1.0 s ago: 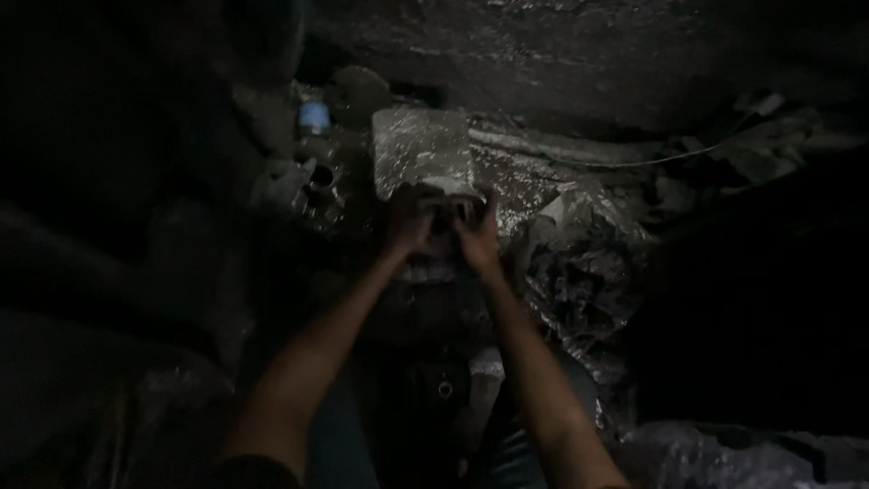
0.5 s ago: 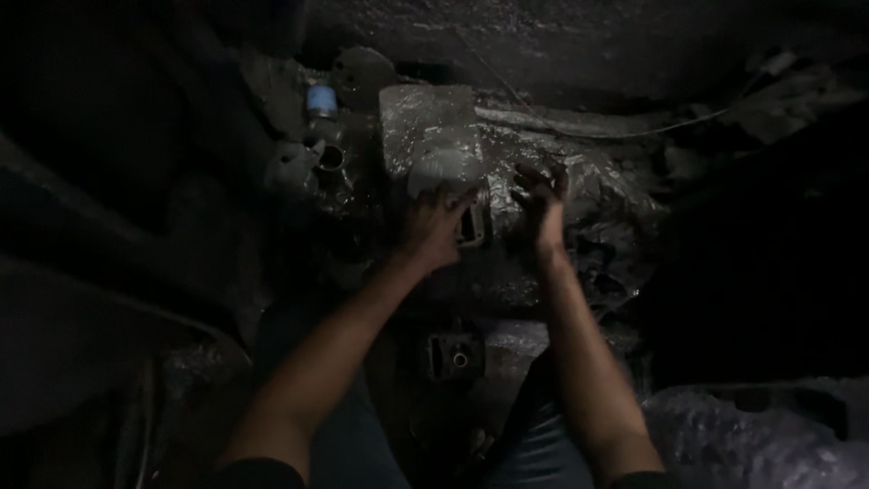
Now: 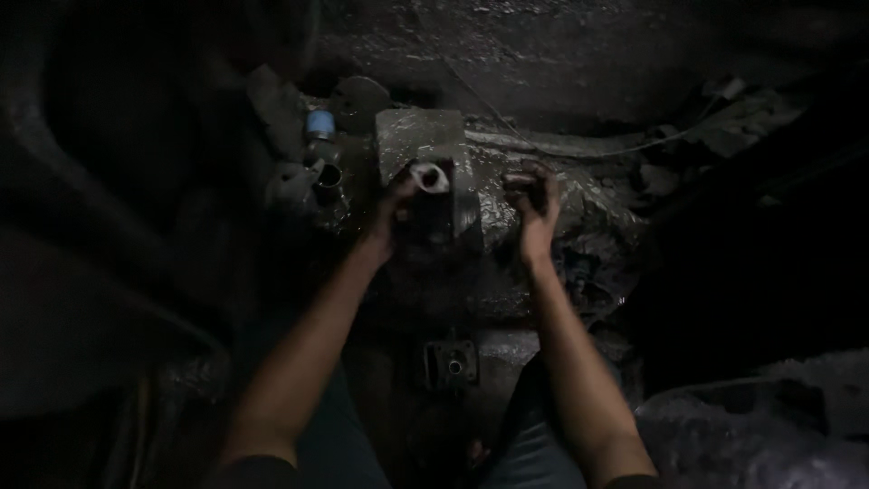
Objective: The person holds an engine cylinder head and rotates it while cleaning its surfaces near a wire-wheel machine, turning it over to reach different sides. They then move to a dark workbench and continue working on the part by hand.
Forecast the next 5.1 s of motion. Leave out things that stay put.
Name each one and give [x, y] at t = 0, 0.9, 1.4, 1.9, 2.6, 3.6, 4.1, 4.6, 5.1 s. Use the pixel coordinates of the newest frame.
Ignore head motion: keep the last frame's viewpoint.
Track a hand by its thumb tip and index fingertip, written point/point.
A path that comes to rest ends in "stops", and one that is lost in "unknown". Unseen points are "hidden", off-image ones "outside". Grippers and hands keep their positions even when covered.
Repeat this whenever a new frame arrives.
engine cylinder block with round bore: [429, 206] [390, 195] [404, 206] [433, 265] [352, 368] [372, 350] stops
finned engine cylinder head: [449, 364] [449, 364] [449, 364] [449, 364] [449, 364] [451, 374] [469, 361] [443, 215] [445, 189]
left hand: [422, 182]/[422, 163] [357, 175]/[378, 160] [367, 187]/[389, 170] [420, 309]/[432, 253] [381, 392]/[385, 361] [443, 380]/[437, 369] [463, 378]/[457, 362] [456, 257]/[410, 195] [429, 235]/[445, 195]
right hand: [515, 190]/[528, 159] [453, 249]/[445, 199] [503, 211]/[490, 203] [491, 222]/[485, 213] [459, 284]/[459, 279] [455, 323]/[459, 309] [477, 334]/[485, 311] [526, 211]/[538, 188] [490, 196]/[495, 166]

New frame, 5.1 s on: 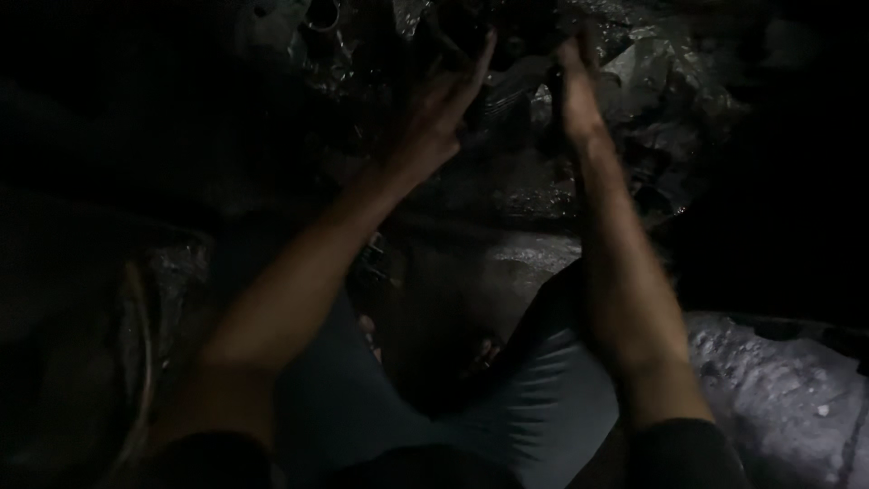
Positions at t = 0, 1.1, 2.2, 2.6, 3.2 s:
finned engine cylinder head: [505, 34] [496, 46] [513, 25] [521, 24] [510, 28]
left hand: [462, 106]/[499, 44] outside [486, 66]/[452, 2] [502, 7]/outside [492, 2]/outside
right hand: [560, 51]/outside [545, 27]/outside [535, 44]/outside [551, 21]/[580, 0] [526, 15]/outside

